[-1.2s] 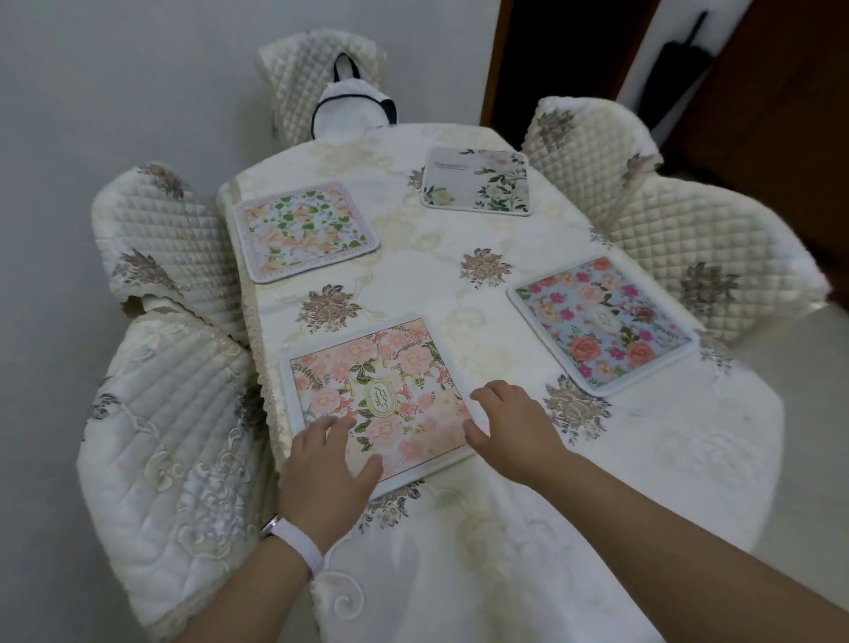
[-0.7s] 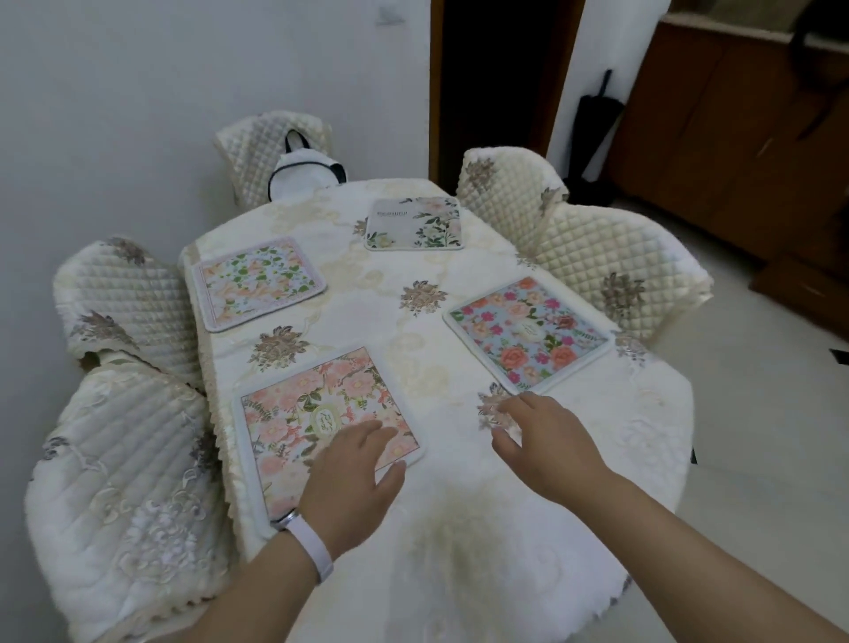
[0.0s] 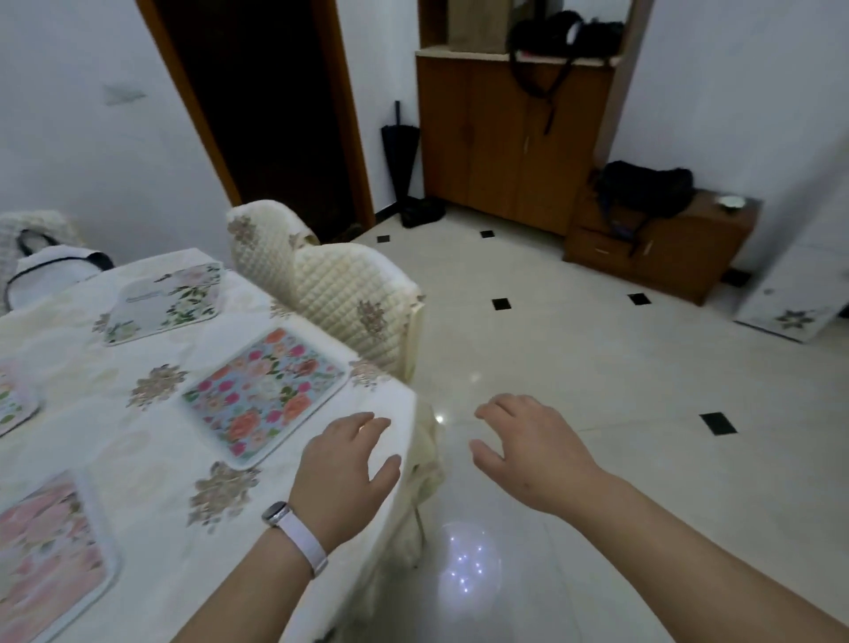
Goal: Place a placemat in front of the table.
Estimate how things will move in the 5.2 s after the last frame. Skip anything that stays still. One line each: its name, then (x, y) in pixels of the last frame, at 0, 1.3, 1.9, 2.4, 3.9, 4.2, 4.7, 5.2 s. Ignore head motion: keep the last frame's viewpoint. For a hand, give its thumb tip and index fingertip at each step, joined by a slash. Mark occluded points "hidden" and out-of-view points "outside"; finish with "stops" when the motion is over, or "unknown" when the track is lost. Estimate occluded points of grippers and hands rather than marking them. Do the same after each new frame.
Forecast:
left hand: (395, 456)/(386, 422) (461, 193)/(451, 198) (418, 143)/(403, 142) (352, 147)/(338, 149) (222, 185)/(207, 192) (220, 229)/(207, 241) (206, 274)/(198, 289) (192, 304)/(190, 316)
right hand: (472, 438)/(475, 411) (503, 188)/(502, 185) (449, 126)/(440, 128) (380, 125)/(371, 129) (211, 164)/(198, 180) (201, 200)/(189, 212) (191, 245)/(181, 256) (182, 270)/(168, 276)

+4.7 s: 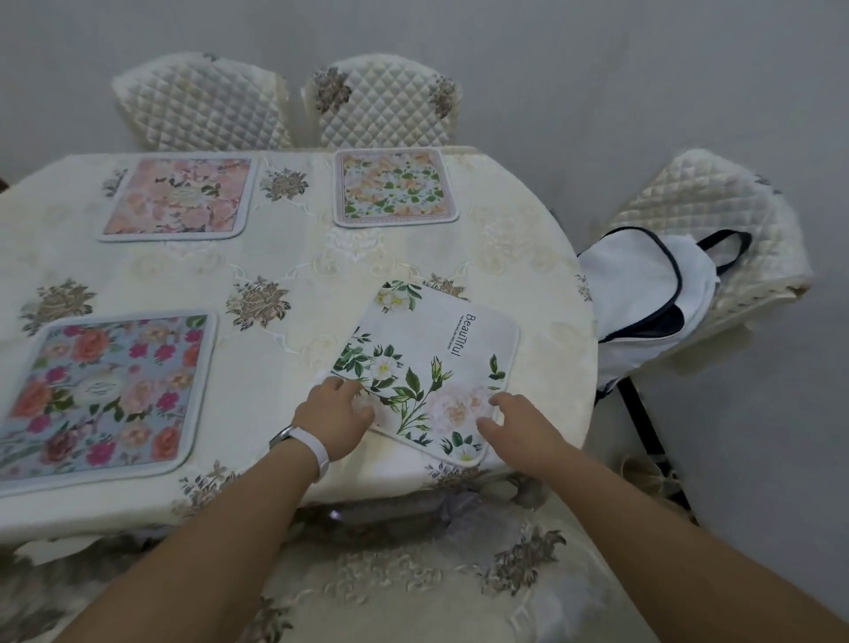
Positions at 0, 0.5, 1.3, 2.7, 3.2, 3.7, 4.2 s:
white floral placemat with 'Beautiful' text: (424, 370) (430, 369) (433, 378) (421, 396) stops
left hand: (368, 408)/(361, 389) (364, 377)/(352, 368) (360, 397)/(354, 405) (460, 466)/(459, 479) (373, 408)/(358, 400) (373, 405)/(351, 384) (375, 405)/(355, 385)
right hand: (479, 419)/(490, 399) (477, 396)/(497, 377) (509, 364)/(503, 358) (428, 322)/(419, 310) (487, 369)/(490, 347) (475, 401)/(489, 374) (476, 395)/(485, 370)

